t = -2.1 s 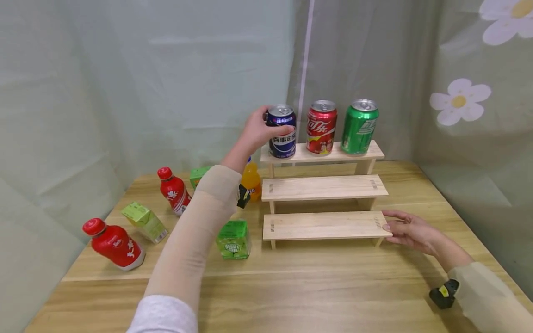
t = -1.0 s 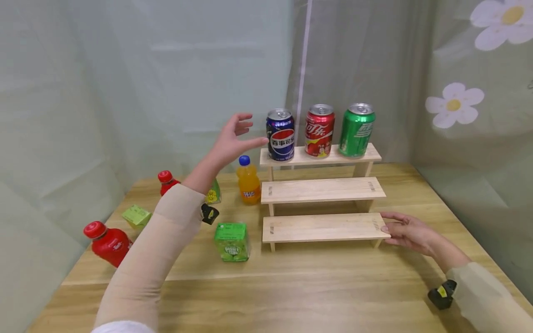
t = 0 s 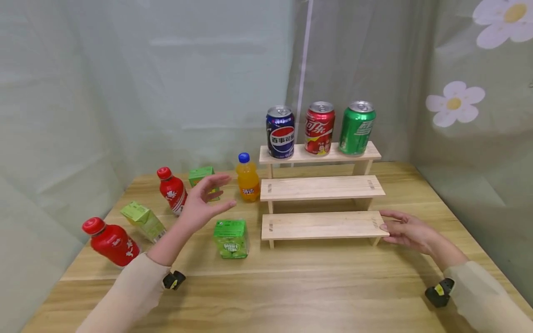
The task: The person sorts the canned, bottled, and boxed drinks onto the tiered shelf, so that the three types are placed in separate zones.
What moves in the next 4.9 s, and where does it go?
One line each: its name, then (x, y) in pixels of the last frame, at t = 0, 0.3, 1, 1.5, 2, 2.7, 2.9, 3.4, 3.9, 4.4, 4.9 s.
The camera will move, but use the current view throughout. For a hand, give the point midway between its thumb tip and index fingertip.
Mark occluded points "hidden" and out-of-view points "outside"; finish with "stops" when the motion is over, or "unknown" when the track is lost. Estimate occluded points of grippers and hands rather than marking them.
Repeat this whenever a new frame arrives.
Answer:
bright green grape drink carton: (232, 240) (232, 240) (232, 240) (231, 239) (231, 239) (246, 214) (259, 206) (296, 180) (333, 167) (350, 164) (359, 169)
left hand: (222, 189) (221, 210) (215, 227) (215, 231) (215, 230) (231, 204) (243, 196) (283, 168) (320, 154) (338, 151) (348, 154)

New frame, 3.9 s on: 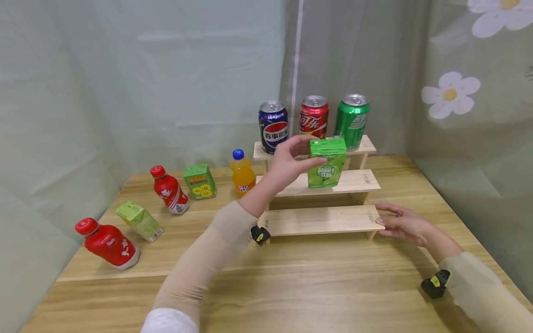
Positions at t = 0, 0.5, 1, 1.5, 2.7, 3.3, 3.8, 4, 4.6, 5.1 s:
bright green grape drink carton: (326, 163) (345, 159) (354, 163) stops
left hand: (313, 150) (332, 146) (342, 149) (341, 149) (267, 178) (206, 168) (193, 166) (191, 165) (193, 169) (191, 176)

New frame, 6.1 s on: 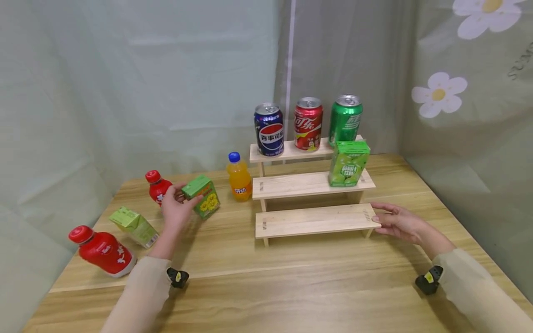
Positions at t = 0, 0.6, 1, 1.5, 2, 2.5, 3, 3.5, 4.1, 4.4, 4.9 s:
green carton with yellow flowers: (202, 197) (202, 203) (211, 206) (225, 202) (246, 192) (268, 183) (287, 174) (302, 169) (309, 166) stops
left hand: (184, 190) (181, 197) (191, 199) (205, 193) (225, 181) (251, 172) (272, 162) (286, 157) (293, 152) stops

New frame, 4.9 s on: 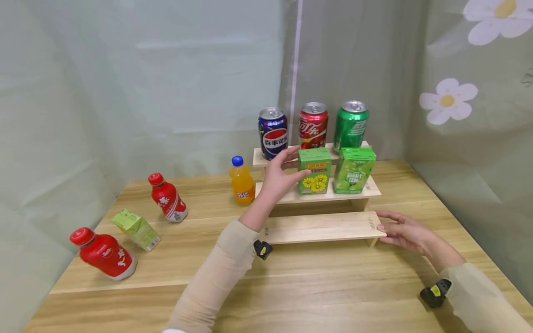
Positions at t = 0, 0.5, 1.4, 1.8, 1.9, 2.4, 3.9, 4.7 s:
pale green and white pear drink carton: (136, 229) (136, 229) (136, 229) (136, 229) (136, 229) (136, 229) (151, 228) (164, 233)
left hand: (296, 159) (271, 179) (190, 205) (146, 211) (140, 211) (124, 205) (133, 216) (148, 225)

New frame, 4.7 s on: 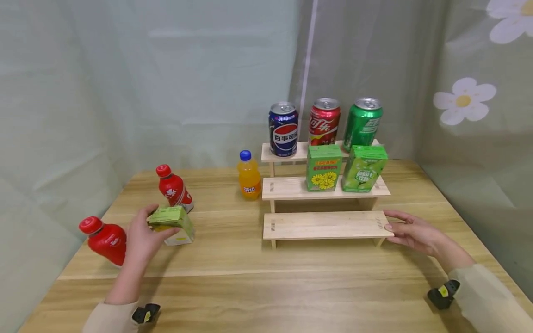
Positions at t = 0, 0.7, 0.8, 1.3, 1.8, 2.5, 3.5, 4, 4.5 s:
pale green and white pear drink carton: (173, 226) (192, 231) (195, 230) (206, 230) (214, 215) (238, 187) (275, 171) (281, 170) (282, 169)
left hand: (155, 218) (174, 221) (177, 221) (189, 219) (196, 204) (220, 175) (261, 157) (266, 154) (266, 154)

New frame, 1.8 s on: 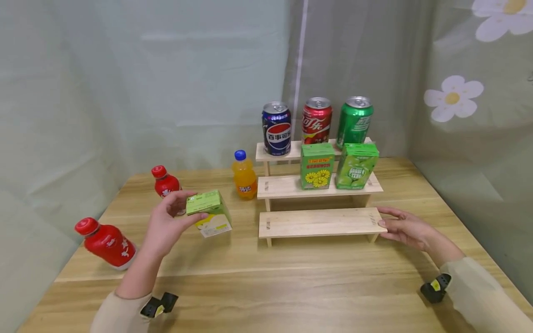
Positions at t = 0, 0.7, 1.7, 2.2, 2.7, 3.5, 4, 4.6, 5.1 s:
pale green and white pear drink carton: (209, 214) (231, 186) (269, 170) (275, 169) stops
left hand: (191, 203) (214, 174) (255, 157) (260, 154) (260, 153) (227, 159) (228, 160) (234, 162) (231, 168)

